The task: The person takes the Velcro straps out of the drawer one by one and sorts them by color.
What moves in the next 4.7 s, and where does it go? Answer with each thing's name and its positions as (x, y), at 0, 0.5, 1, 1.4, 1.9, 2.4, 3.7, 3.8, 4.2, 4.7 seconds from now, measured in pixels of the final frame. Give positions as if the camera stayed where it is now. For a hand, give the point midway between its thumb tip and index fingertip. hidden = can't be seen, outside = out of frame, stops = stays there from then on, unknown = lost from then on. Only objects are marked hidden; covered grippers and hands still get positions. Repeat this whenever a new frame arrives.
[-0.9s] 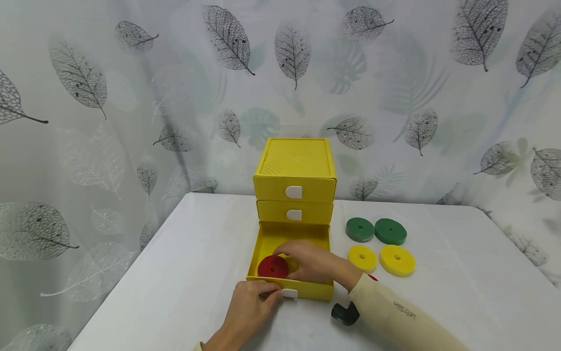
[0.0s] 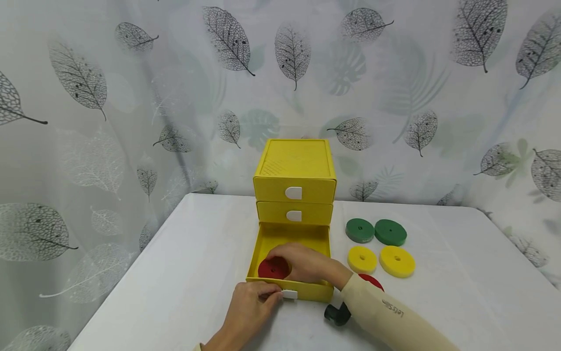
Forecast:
red Velcro strap roll: (273, 270) (280, 262) (293, 255) (307, 252) (324, 251) (340, 253) (379, 269) (381, 271) (393, 276) (403, 284)
right hand: (274, 272) (281, 265) (295, 257) (309, 255) (326, 254) (342, 255) (376, 273) (379, 274) (390, 281) (402, 287)

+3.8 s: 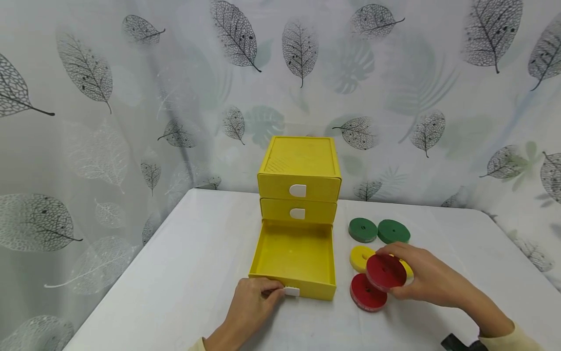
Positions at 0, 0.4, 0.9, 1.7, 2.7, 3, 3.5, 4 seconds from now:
red Velcro strap roll: (386, 272) (397, 278) (407, 285) (407, 291) (410, 297) stops
right hand: (382, 275) (393, 282) (406, 288) (407, 295) (375, 259) (366, 260) stops

